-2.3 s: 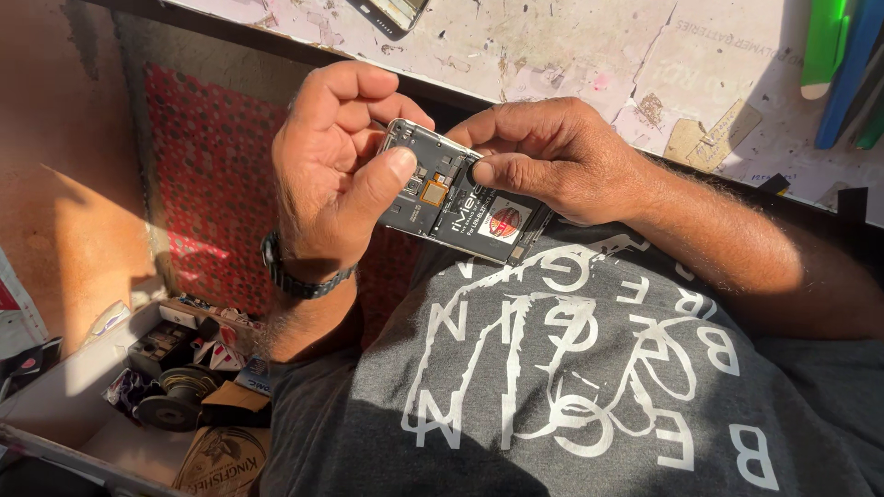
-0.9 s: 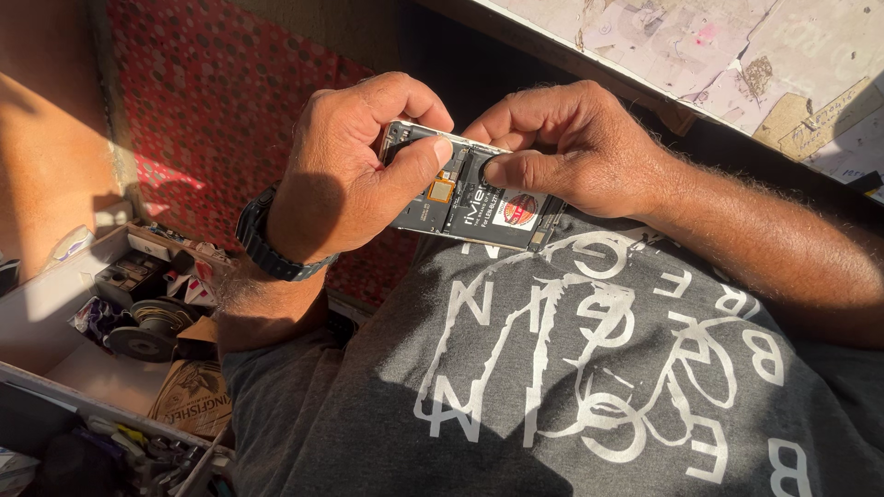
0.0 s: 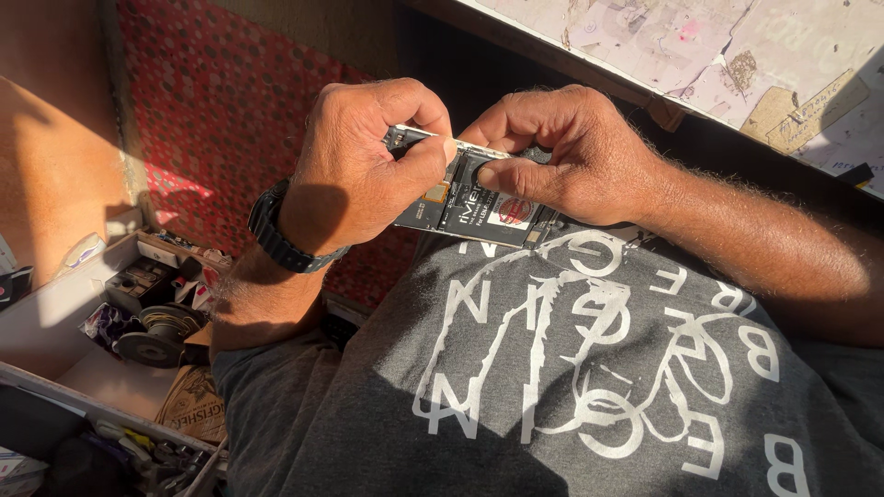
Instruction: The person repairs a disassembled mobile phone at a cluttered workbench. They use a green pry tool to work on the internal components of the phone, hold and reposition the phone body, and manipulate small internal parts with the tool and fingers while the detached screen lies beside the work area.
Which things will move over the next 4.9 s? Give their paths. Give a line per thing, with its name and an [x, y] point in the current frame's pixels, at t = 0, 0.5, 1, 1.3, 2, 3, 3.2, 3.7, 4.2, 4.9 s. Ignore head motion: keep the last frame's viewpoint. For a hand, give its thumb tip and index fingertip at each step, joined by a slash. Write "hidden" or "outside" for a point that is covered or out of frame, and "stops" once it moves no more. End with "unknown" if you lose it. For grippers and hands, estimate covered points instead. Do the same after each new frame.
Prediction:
opened phone body with black battery: [467, 192] [466, 188] [469, 183] [470, 177] [471, 176] [471, 175] [472, 173] [475, 172] [487, 153] [494, 160]
left hand: [442, 141]/[440, 145] [441, 133]/[439, 136] [448, 128]/[443, 135] [455, 121]/[448, 126] [459, 119]/[446, 122] [455, 121]/[445, 126] [449, 112]/[449, 119] [445, 118]/[455, 122] [467, 145]/[459, 126] [467, 142]/[466, 127]
right hand: [487, 181]/[467, 160] [488, 175]/[468, 153] [491, 173]/[474, 149] [488, 173]/[478, 144] [494, 140]/[487, 141] [492, 146]/[487, 143] [496, 146]/[491, 143] [506, 149]/[502, 141] [510, 164]/[518, 141] [513, 161]/[518, 137]

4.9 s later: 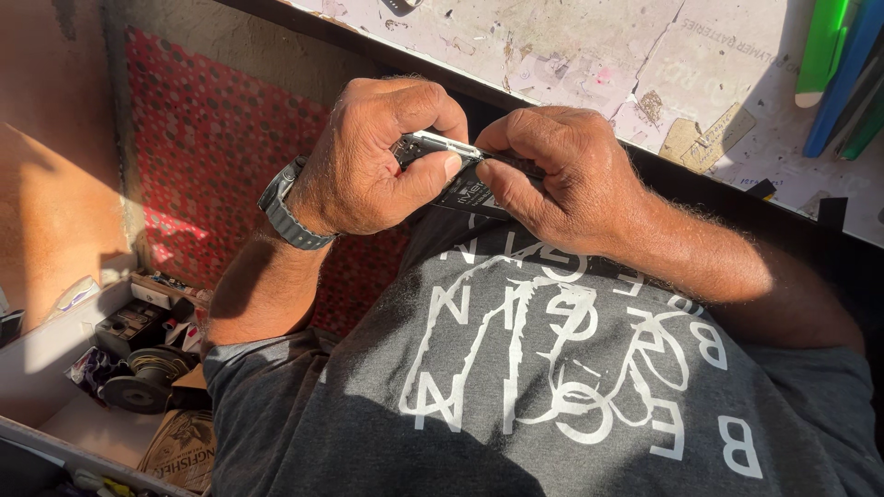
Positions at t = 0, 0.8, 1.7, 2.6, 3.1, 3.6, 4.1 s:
opened phone body with black battery: [470, 173] [468, 169] [476, 177] [510, 137] [558, 83] [622, 10] [657, 5]
left hand: [447, 158]/[446, 146] [455, 164]/[454, 149] [463, 174]/[466, 159] [501, 102]/[518, 50] [557, 43]/outside [632, 69]/outside [641, 83]/outside
right hand: [486, 174]/[489, 154] [477, 179]/[486, 158] [482, 188]/[494, 174] [569, 161]/[548, 127] [628, 127]/[610, 86] [655, 85]/[699, 15] [667, 67]/[718, 8]

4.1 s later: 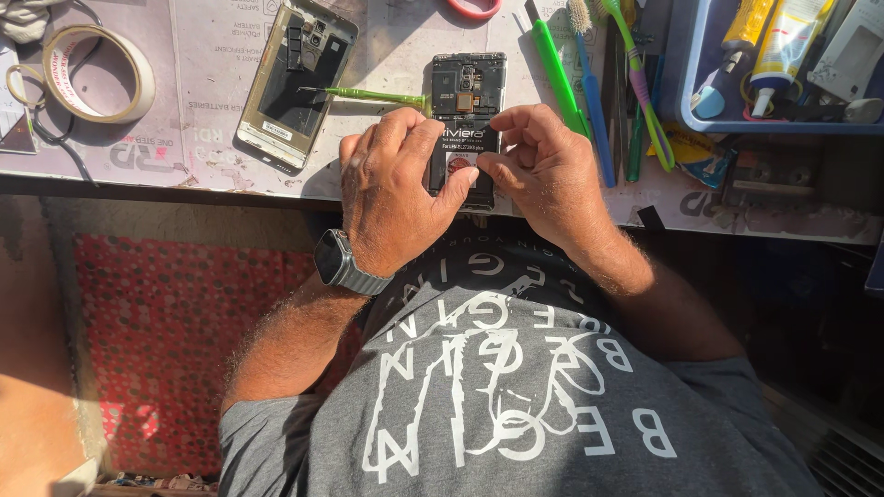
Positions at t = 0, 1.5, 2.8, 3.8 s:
opened phone body with black battery: [466, 130] [449, 141] stops
green precision screwdriver: [373, 95] [281, 82] [316, 117] [440, 128]
left hand: [468, 176]/[439, 124] [238, 150]/[225, 150] [318, 118]/[301, 108] [412, 153]/[391, 144]
right hand: [482, 162]/[495, 125] [347, 72]/[348, 73] [383, 102]/[384, 98] [465, 131]/[500, 78]

